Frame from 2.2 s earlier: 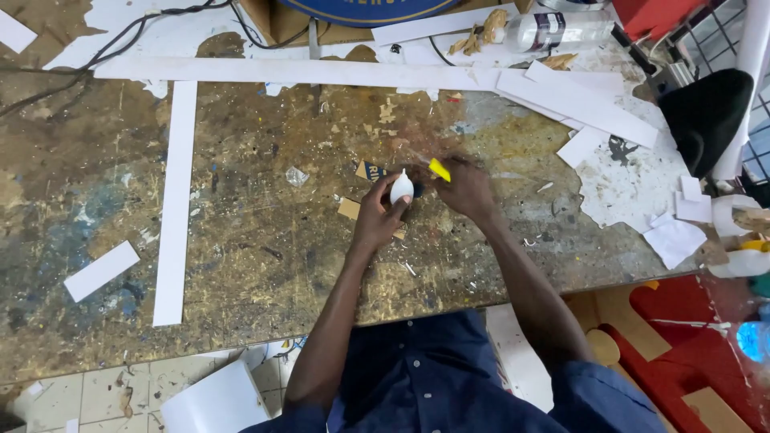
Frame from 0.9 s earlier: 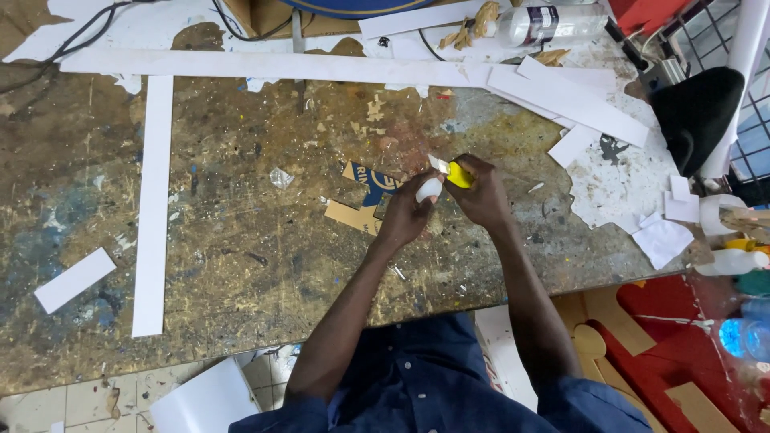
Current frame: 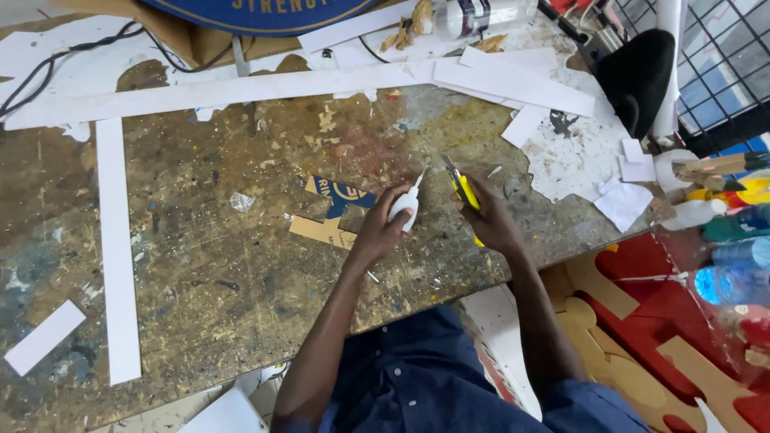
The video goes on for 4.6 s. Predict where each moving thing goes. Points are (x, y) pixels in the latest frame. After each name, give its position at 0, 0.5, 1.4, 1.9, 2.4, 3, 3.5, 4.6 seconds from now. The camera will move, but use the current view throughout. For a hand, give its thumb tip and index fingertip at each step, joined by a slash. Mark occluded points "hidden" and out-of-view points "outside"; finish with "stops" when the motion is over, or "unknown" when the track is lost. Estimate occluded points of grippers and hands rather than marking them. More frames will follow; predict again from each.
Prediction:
small white glue bottle: (405, 208) (503, 299) (507, 307) (506, 306) (509, 303) (419, 236) (425, 182) (425, 172)
yellow utility knife: (467, 196) (537, 258) (551, 302) (542, 293) (557, 281) (513, 212) stops
H-shaped letter cutout: (333, 212) (333, 212) (333, 212) (333, 212) (333, 212) (333, 212) (339, 209) (366, 217)
left hand: (407, 207)/(410, 185) (517, 308)/(512, 286) (516, 310)/(511, 291) (515, 309)/(510, 292) (524, 305)/(511, 283) (431, 233)/(431, 211) (378, 239)/(337, 199) (302, 228)/(274, 214)
right hand: (459, 206)/(462, 176) (520, 265)/(533, 244) (541, 309)/(545, 285) (544, 313)/(546, 293) (542, 287)/(550, 268) (449, 237)/(447, 216) (415, 190)/(424, 173) (387, 210)/(384, 196)

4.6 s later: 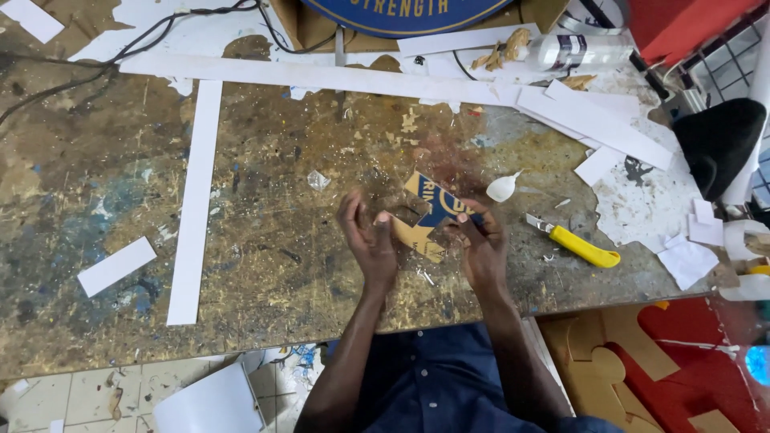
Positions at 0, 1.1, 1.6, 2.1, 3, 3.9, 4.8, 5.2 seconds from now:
H-shaped letter cutout: (431, 218) (402, 234) (407, 233) (411, 236) (409, 231) (408, 229) (371, 198) (369, 197)
crumpled backing paper scrap: hidden hidden hidden hidden hidden hidden (435, 212) (470, 192)
left hand: (385, 212)/(358, 194) (424, 209)/(436, 172) (421, 203)/(434, 182) (424, 209)/(429, 186) (428, 200)/(437, 202) (419, 206)/(427, 207) (371, 161)/(386, 144) (357, 156)/(379, 143)
right hand: (461, 214)/(460, 200) (430, 188)/(428, 187) (439, 185)/(434, 181) (441, 189)/(434, 187) (434, 187)/(434, 186) (433, 183)/(427, 179) (451, 202)/(446, 201) (443, 182)/(452, 188)

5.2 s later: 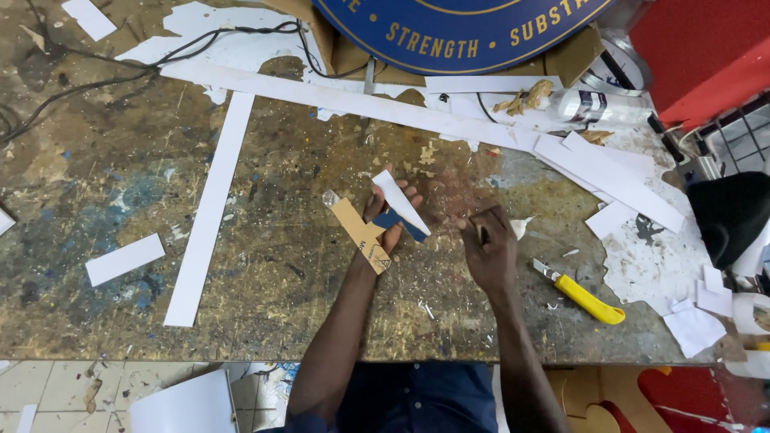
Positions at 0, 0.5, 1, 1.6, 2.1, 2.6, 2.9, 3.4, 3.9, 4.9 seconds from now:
H-shaped letter cutout: (380, 223) (391, 228) (407, 235) (413, 241) (415, 243) (411, 245) (413, 244) (402, 239) (410, 237) (402, 235)
crumpled backing paper scrap: hidden hidden hidden hidden hidden hidden hidden (436, 243) (433, 243) (490, 270)
left hand: (374, 183)/(397, 173) (381, 208)/(408, 169) (411, 228)/(437, 194) (421, 235)/(441, 198) (434, 236)/(448, 195) (433, 244)/(441, 202) (433, 239)/(438, 201) (386, 225)/(429, 189) (406, 202)/(431, 185) (406, 205)/(417, 186)
right hand: (456, 219)/(464, 226) (433, 217)/(443, 196) (449, 211)/(451, 204) (454, 207)/(452, 206) (457, 206)/(455, 206) (452, 233)/(454, 228) (453, 238)/(453, 239) (419, 244)/(433, 223) (428, 230)/(422, 234) (509, 235)/(481, 239)

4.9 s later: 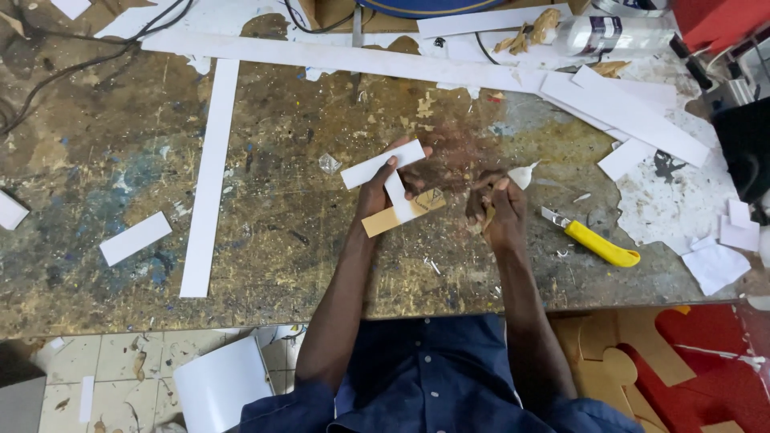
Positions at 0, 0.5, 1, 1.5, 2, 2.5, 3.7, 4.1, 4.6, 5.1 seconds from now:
H-shaped letter cutout: (396, 190) (387, 189) (373, 193) (388, 196) (377, 199) stops
crumpled backing paper scrap: (488, 219) (493, 198) stops
left hand: (396, 158)/(408, 138) (379, 161)/(416, 134) (381, 174)/(420, 141) (392, 179)/(427, 147) (378, 183)/(417, 146) (381, 177)/(417, 144) (394, 157)/(413, 175) (377, 177)/(406, 156) (388, 180)/(402, 162) (380, 171)/(400, 155)
right hand: (505, 180)/(476, 186) (420, 206)/(424, 183) (411, 200)/(412, 195) (417, 206)/(416, 206) (408, 204)/(405, 202) (412, 197)/(408, 193) (412, 209)/(411, 205) (404, 207)/(402, 202) (399, 204)/(393, 202) (393, 209)/(389, 204)

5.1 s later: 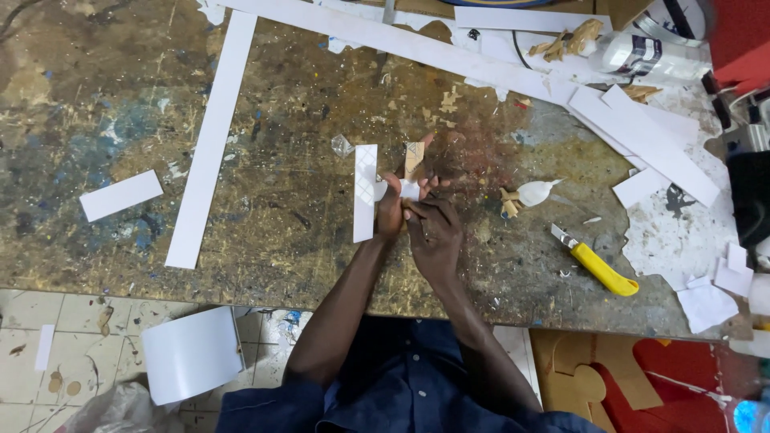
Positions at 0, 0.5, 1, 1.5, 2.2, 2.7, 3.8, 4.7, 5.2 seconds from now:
H-shaped letter cutout: (387, 189) (394, 193) (390, 192) (398, 195) (395, 193) (395, 192) (399, 190) (392, 186) (376, 177)
left hand: (396, 162)/(417, 147) (406, 165)/(420, 155) (394, 176)/(408, 169) (405, 180)/(411, 178) (400, 164)/(430, 166) (397, 172)/(427, 180) (401, 179)/(416, 178) (390, 164)/(438, 145) (369, 156)/(417, 131)
right hand: (410, 206)/(406, 201) (419, 203)/(418, 202) (417, 207)/(414, 205) (421, 214)/(425, 209) (416, 207)/(414, 203) (415, 211)/(409, 207) (421, 207)/(419, 211) (436, 222)/(430, 228) (491, 216)/(483, 216)

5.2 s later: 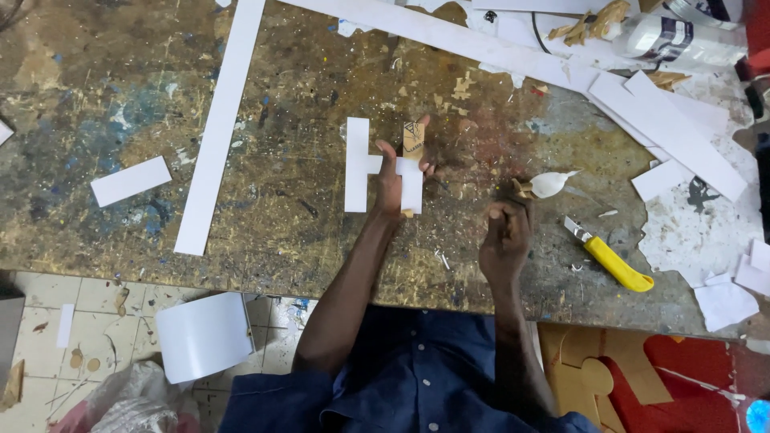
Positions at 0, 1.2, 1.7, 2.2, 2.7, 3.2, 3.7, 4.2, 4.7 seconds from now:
H-shaped letter cutout: (383, 166) (402, 173) (408, 173) (408, 173) (411, 172) (410, 174) (414, 174) (420, 185) (423, 192)
left hand: (375, 144)/(426, 119) (413, 152)/(445, 125) (414, 151)/(450, 127) (412, 153)/(453, 136) (414, 152)/(453, 135) (409, 153)/(451, 131) (412, 156)/(449, 130) (429, 181)/(440, 121) (435, 197)/(460, 133)
right hand: (500, 208)/(492, 209) (501, 188)/(497, 182) (441, 176)/(438, 175) (442, 176)/(439, 179) (441, 173)/(438, 175) (435, 173)/(437, 177) (440, 170)/(438, 172) (437, 182)/(433, 172) (444, 189)/(445, 179)

